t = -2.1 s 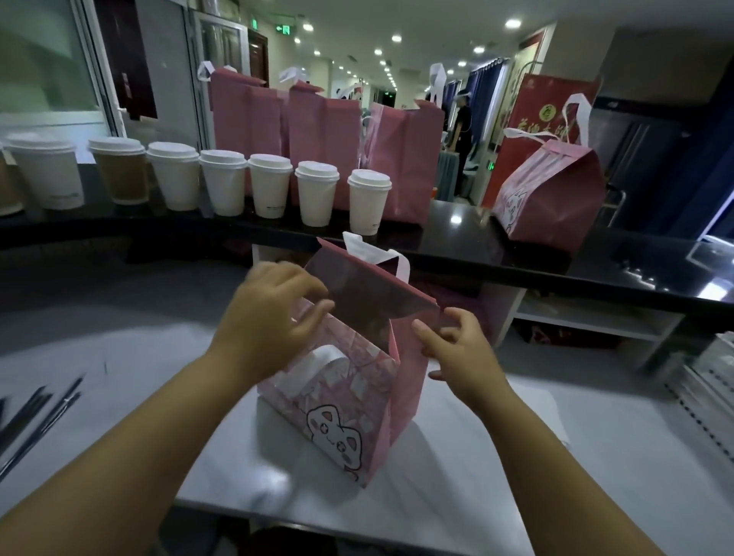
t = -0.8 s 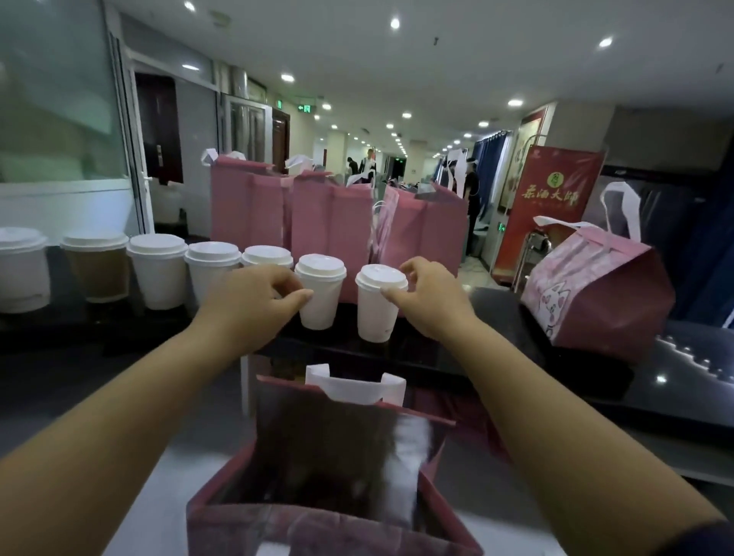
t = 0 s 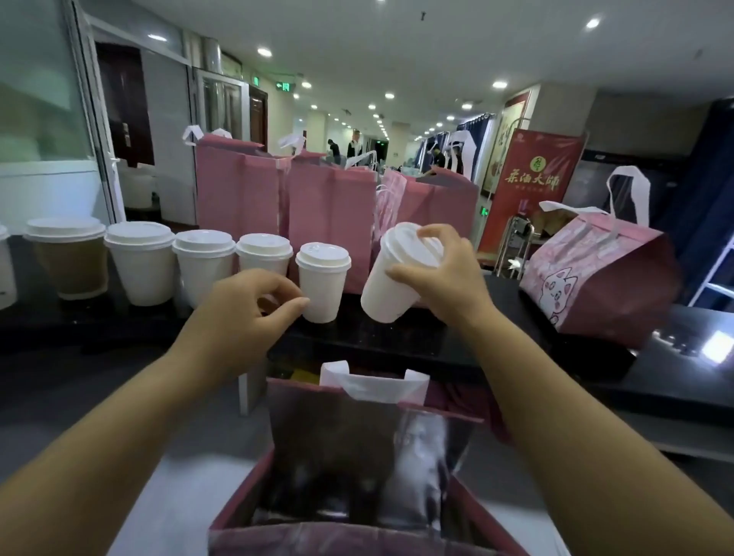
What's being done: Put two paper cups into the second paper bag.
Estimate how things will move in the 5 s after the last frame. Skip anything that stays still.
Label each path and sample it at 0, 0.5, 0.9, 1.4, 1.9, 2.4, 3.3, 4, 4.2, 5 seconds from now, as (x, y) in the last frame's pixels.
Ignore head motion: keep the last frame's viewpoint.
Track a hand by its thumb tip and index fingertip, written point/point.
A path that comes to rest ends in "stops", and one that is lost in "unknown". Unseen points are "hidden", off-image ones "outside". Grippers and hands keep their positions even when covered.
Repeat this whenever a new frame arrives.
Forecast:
pink cat-print bag: (361, 487) (361, 487) outside outside outside outside (355, 437) (355, 437) (355, 437) outside
white lidded paper cup: (398, 275) (372, 392) (352, 503) (302, 526) (284, 528) outside hidden hidden (307, 545) (307, 545)
white lidded paper cup: (322, 282) (322, 282) (322, 282) (322, 282) (322, 282) (322, 282) (322, 282) (332, 275) (354, 254) (375, 485)
left hand: (307, 299)/(307, 296) (294, 491)/(320, 423) outside/(309, 389) outside/(301, 396) outside/(295, 395) outside/(297, 384) (300, 311)/(291, 307) (296, 282)/(290, 282) (301, 309)/(301, 297) outside/(342, 394)
right hand: (391, 264)/(415, 230) (392, 363)/(406, 304) (353, 532)/(339, 410) outside/(287, 448) outside/(263, 469) outside/(285, 510) (323, 265)/(329, 255) (315, 253)/(335, 236) (348, 225)/(367, 205) (372, 521)/(352, 418)

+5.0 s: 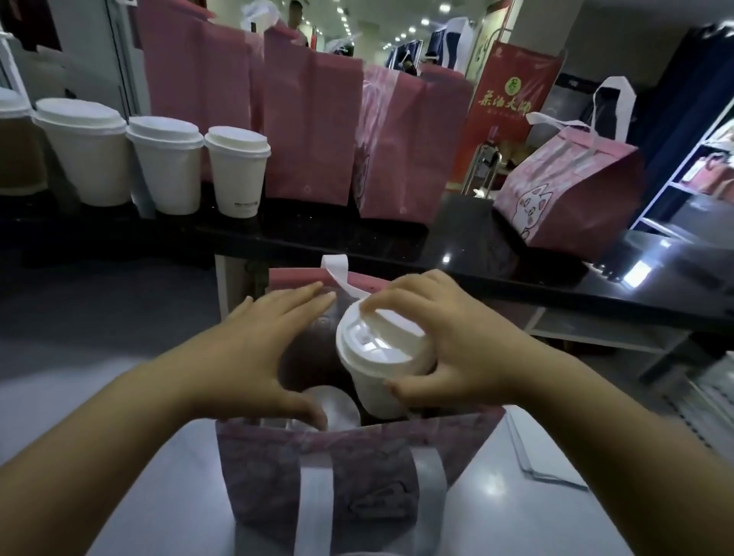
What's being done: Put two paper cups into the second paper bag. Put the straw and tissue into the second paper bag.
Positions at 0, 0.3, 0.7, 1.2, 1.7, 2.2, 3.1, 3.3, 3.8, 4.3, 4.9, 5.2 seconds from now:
pink cat-print bag: (356, 441) (354, 456) (357, 450) (357, 458) (364, 447) (464, 410) stops
white lidded paper cup: (382, 358) (373, 373) (393, 405) (378, 424) (381, 418) (389, 421) hidden hidden hidden hidden hidden hidden
wrapped black straws: hidden hidden hidden hidden hidden hidden outside outside outside outside (554, 353) (615, 385)
left hand: (332, 426)/(346, 284) (328, 449)/(341, 278) (327, 464)/(350, 284) (328, 470)/(351, 290) (343, 432)/(344, 270) (249, 330)/(249, 282) outside outside outside outside (576, 438)/(582, 404) (616, 435)/(644, 411)
right hand: (386, 382)/(357, 303) (388, 418)/(342, 338) (403, 425)/(356, 349) (390, 441)/(354, 374) (384, 427)/(343, 376) (272, 304)/(274, 270) outside outside outside outside (635, 420)/(620, 410) (655, 433)/(653, 433)

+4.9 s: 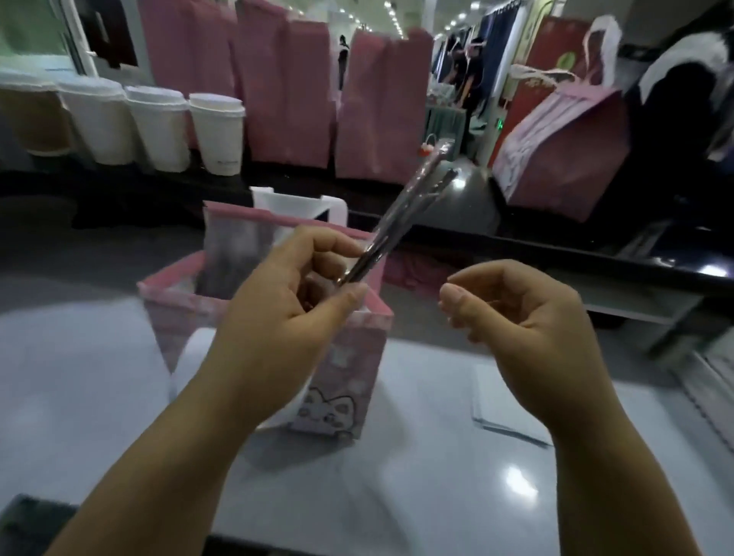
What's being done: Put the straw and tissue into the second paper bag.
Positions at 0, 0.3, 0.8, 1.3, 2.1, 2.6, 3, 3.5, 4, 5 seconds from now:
wrapped black straws: (384, 235) (526, 311) (464, 360) (465, 364) (450, 366) (448, 366) (484, 368) (496, 374) (503, 246) (234, 180)
white paper tissues: (505, 404) (505, 404) (505, 404) (508, 407) (487, 412) (478, 411) (514, 417) (530, 427) (542, 279) (299, 264)
left hand: (368, 292)/(371, 260) (511, 352)/(531, 325) (475, 379)/(474, 380) (473, 387)/(473, 392) (464, 398)/(460, 403) (458, 391)/(460, 396) (489, 393)/(487, 402) (512, 394)/(495, 401) (488, 272)/(499, 283) (233, 243)/(209, 224)
right hand: (439, 287)/(444, 288) (564, 359)/(567, 361) (531, 404)/(549, 402) (542, 413)/(547, 409) (527, 401)/(529, 407) (535, 415)/(548, 411) (557, 425)/(560, 429) (567, 430)/(588, 443) (572, 287)/(574, 285) (314, 238)/(312, 241)

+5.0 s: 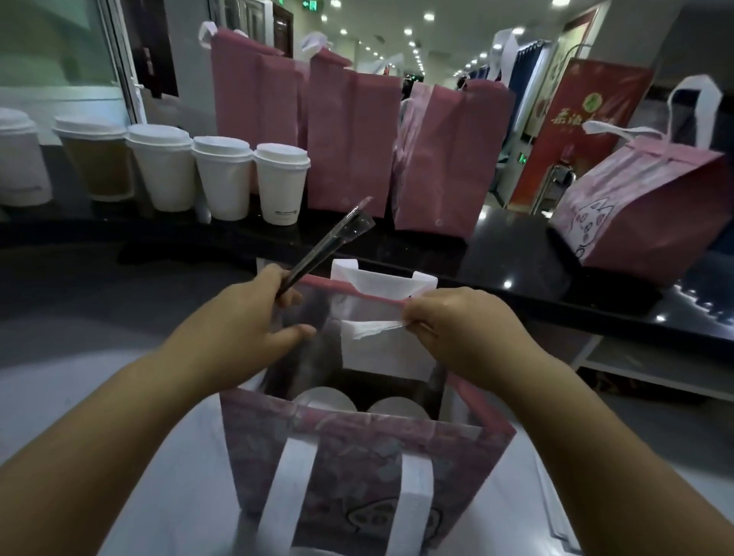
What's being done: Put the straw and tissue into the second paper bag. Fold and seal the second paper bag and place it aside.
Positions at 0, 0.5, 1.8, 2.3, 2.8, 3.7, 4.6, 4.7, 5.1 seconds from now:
pink cat-print bag: (356, 430) (356, 430) (356, 430) (356, 427) (356, 423) (359, 430) (361, 419) (363, 413) (362, 409)
wrapped black straws: (321, 252) (381, 258) hidden hidden hidden hidden hidden hidden hidden
white paper tissues: (385, 347) (365, 389) (365, 389) hidden hidden hidden hidden hidden hidden
left hand: (319, 326)/(299, 306) (340, 278)/(360, 285) (277, 315)/(276, 297) (312, 422)/(278, 312) (302, 372)/(319, 353) (298, 376)/(333, 348) (296, 362)/(276, 291) (289, 368)/(257, 295) (274, 441)/(273, 398)
right hand: (406, 319)/(401, 321) (414, 241)/(400, 248) (364, 328)/(367, 317) (450, 438)/(460, 367) (440, 405)/(422, 388) (442, 392)/(419, 369) (443, 397)/(489, 339) (450, 414)/(492, 358) (445, 491)/(438, 448)

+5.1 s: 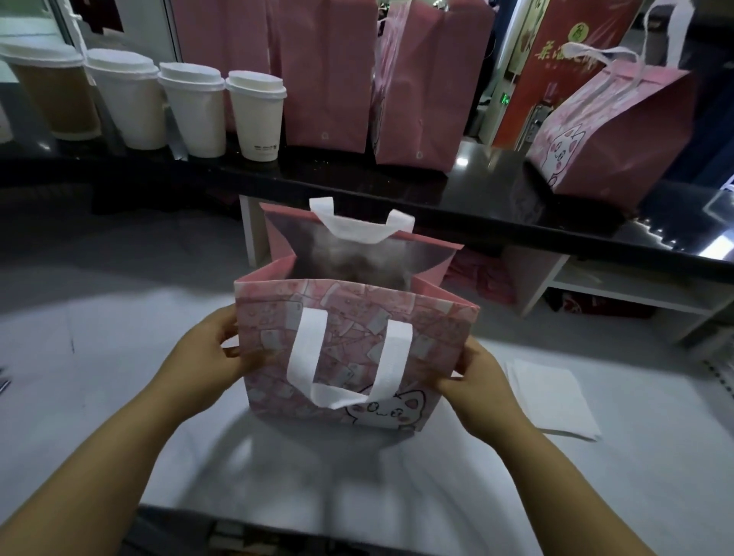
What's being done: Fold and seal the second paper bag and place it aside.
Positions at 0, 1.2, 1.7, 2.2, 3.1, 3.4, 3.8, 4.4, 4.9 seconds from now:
pink cat-print bag: (353, 327) (351, 332) (351, 340) (351, 347) (350, 353) (347, 351) (348, 344) (466, 246) (620, 149)
left hand: (277, 347)/(273, 310) (294, 286)/(314, 275) (288, 278)/(314, 268) (281, 286)/(304, 273) (353, 292)/(336, 265) (328, 287)/(321, 268) (308, 275)/(301, 257) (392, 141)/(406, 121) (528, 52)/(527, 34)
right hand: (428, 380)/(421, 344) (422, 309)/(409, 284) (429, 300)/(409, 280) (428, 305)/(423, 290) (368, 286)/(393, 271) (408, 293)/(401, 271) (426, 288)/(429, 281) (581, 167)/(597, 161) outside

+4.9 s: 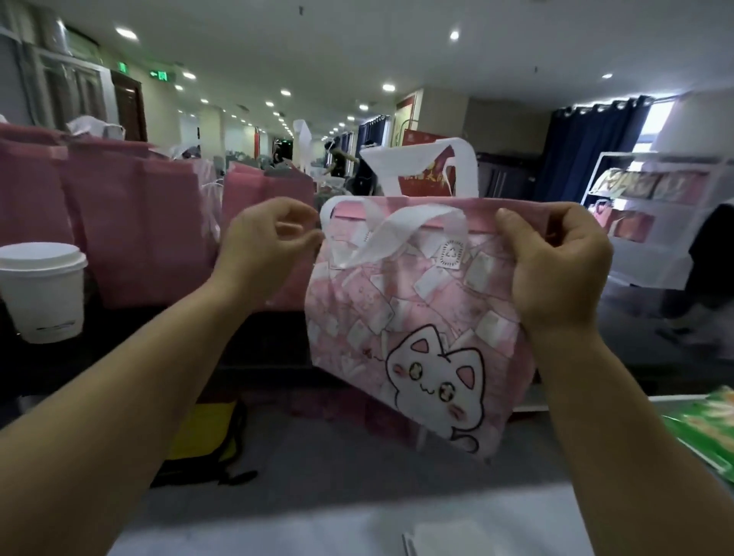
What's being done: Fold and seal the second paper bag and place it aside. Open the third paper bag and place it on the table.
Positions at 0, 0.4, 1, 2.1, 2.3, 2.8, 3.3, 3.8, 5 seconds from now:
pink cat-print bag: (422, 315) (410, 310) (394, 289) (369, 271) stops
pink cat-print bag: (266, 195) (266, 195) (266, 195) (266, 195) (266, 195) (275, 228) (154, 326) hidden outside
left hand: (320, 229)/(317, 212) (392, 317)/(388, 297) (366, 305)/(364, 275) (265, 215)/(251, 199) (244, 194)/(215, 161) (228, 176)/(241, 161) (131, 139)/(140, 86) outside outside
right hand: (508, 206)/(520, 214) (464, 238)/(480, 235) (396, 223)/(409, 209) (308, 199)/(316, 183) (299, 190)/(317, 171) (325, 184)/(314, 176) (315, 163)/(307, 144) (124, 501)/(92, 490) outside

